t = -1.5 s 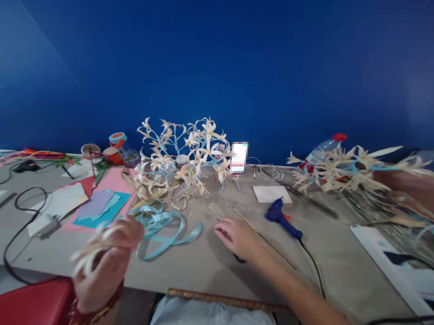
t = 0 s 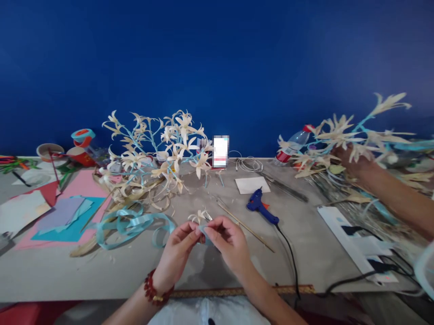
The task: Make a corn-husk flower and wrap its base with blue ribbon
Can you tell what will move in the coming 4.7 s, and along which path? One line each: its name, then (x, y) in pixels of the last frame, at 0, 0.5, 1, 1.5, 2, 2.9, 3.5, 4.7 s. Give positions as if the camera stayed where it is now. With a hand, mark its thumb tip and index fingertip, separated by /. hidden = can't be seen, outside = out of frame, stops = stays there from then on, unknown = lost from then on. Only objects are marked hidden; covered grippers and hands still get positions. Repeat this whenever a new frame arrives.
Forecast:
long light-blue ribbon: (134, 227) (131, 226) (128, 229) (129, 227) (129, 226) (127, 228) (125, 232) (123, 229)

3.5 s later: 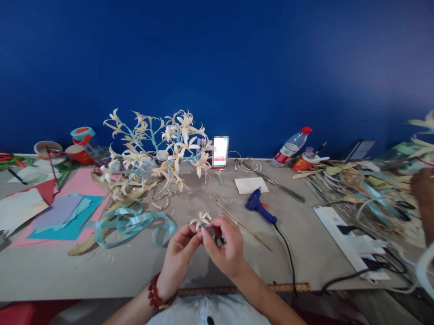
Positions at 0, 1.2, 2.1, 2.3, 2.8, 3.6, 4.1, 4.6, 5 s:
right hand: (206, 229)/(207, 231) (206, 227)/(206, 229) (208, 225)/(208, 228) (207, 231)/(205, 231) (205, 228)/(204, 226) (206, 225)/(204, 227) (203, 228)/(203, 224) (203, 228)/(205, 227) (205, 225)/(206, 221)

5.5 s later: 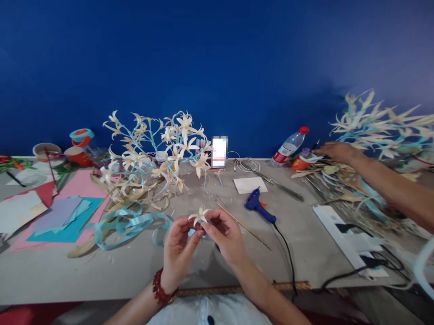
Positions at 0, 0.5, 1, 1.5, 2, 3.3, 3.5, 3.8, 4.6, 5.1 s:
left hand: (200, 232)/(195, 221) (198, 234)/(197, 228) (201, 231)/(196, 225) (201, 227)/(201, 223) (201, 228)/(197, 218) (199, 227)/(198, 218) (199, 228)/(197, 220) (199, 229)/(197, 222) (200, 224)/(198, 216) (203, 218)/(201, 214)

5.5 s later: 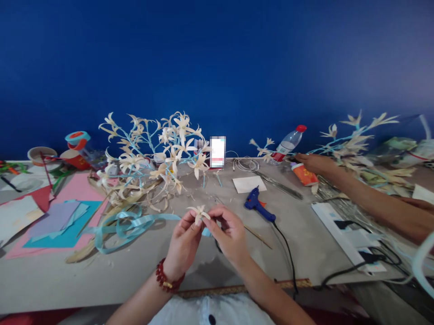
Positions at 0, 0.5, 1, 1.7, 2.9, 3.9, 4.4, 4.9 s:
single corn-husk flower: (199, 214) (201, 213) (204, 211) (205, 211) (209, 215) (206, 211) stops

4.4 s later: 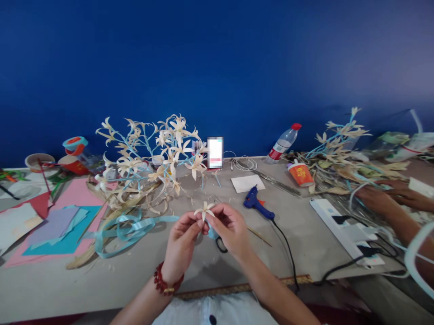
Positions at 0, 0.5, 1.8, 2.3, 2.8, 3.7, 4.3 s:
single corn-husk flower: (205, 211) (203, 212) (206, 210) (208, 215) (205, 218) (200, 218) (197, 218)
left hand: (203, 221)/(203, 219) (204, 222)/(205, 221) (202, 223)/(205, 224) (204, 228)/(204, 233) (207, 234)/(205, 241) (200, 224)/(198, 221) (198, 221)/(198, 221)
right hand: (208, 215)/(207, 219) (208, 216)/(204, 220) (209, 215)/(207, 218) (208, 222)/(211, 227) (206, 225)/(210, 230) (205, 225)/(205, 231) (204, 224)/(203, 227)

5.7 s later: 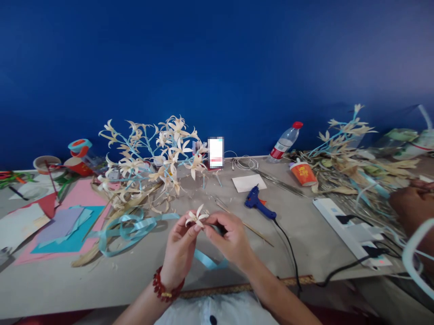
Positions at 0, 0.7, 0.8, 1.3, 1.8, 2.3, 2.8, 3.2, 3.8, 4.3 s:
left hand: (198, 225)/(195, 215) (197, 223)/(198, 223) (197, 223)/(197, 222) (197, 223)/(196, 217) (197, 225)/(198, 223) (198, 224)/(196, 221) (196, 222)/(195, 217) (196, 224)/(192, 220) (196, 224)/(196, 226) (196, 224)/(197, 223)

